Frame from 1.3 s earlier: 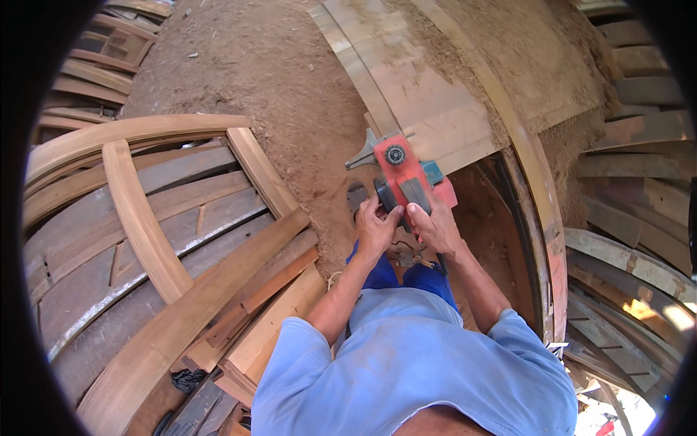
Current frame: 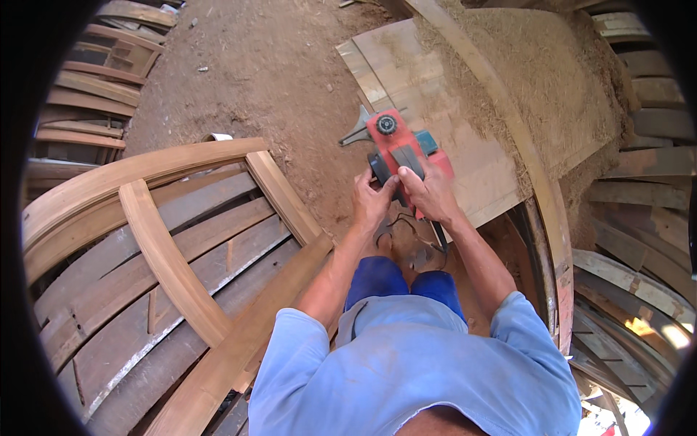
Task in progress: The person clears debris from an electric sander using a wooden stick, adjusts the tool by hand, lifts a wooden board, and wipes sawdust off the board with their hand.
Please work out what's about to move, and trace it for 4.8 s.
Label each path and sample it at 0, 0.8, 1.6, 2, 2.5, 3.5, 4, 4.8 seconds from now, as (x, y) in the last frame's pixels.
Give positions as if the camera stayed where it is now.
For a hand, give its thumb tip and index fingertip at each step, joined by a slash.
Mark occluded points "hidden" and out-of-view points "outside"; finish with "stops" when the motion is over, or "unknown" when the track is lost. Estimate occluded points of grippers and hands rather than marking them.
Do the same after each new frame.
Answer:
red electric planer/sander: (401, 155) (361, 76) (337, 133) (406, 224) (439, 282) (431, 285) (437, 296) (436, 290)
left hand: (396, 178)/(385, 170) (357, 100)/(352, 100) (329, 165)/(326, 165) (376, 177)/(379, 141) (413, 276)/(438, 260) (508, 167)/(534, 140) (517, 163)/(539, 134) (512, 159)/(535, 128)
right hand: (401, 168)/(409, 176) (354, 78)/(368, 96) (321, 151)/(336, 154) (382, 224)/(390, 236) (434, 275)/(427, 275) (423, 277)/(418, 272) (432, 287)/(433, 285) (431, 282)/(424, 277)

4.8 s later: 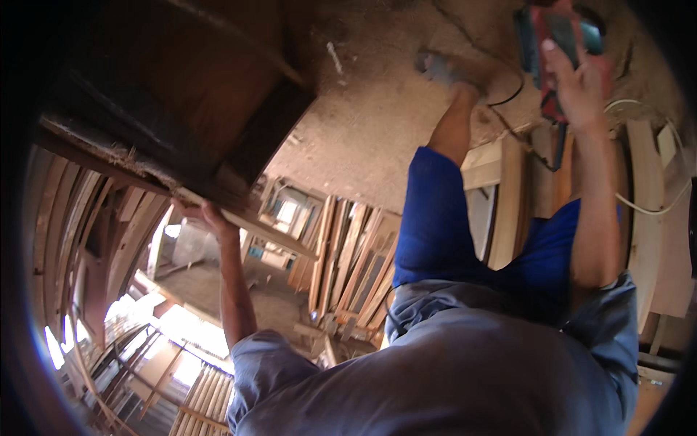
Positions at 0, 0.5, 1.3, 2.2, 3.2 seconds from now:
red electric planer/sander: (560, 46) outside hidden hidden hidden
wide dusty wooden board: (229, 216) (229, 216) (229, 216) (229, 216) (214, 216)
left hand: (203, 204)/(176, 198) (210, 208)/(186, 201) (226, 167)/(195, 163) (325, 201)/(298, 201) (296, 183)/(305, 171)
right hand: (543, 44)/(546, 36) outside (543, 21)/(545, 28) (398, 59)/(427, 42) (303, 128)/(326, 97)

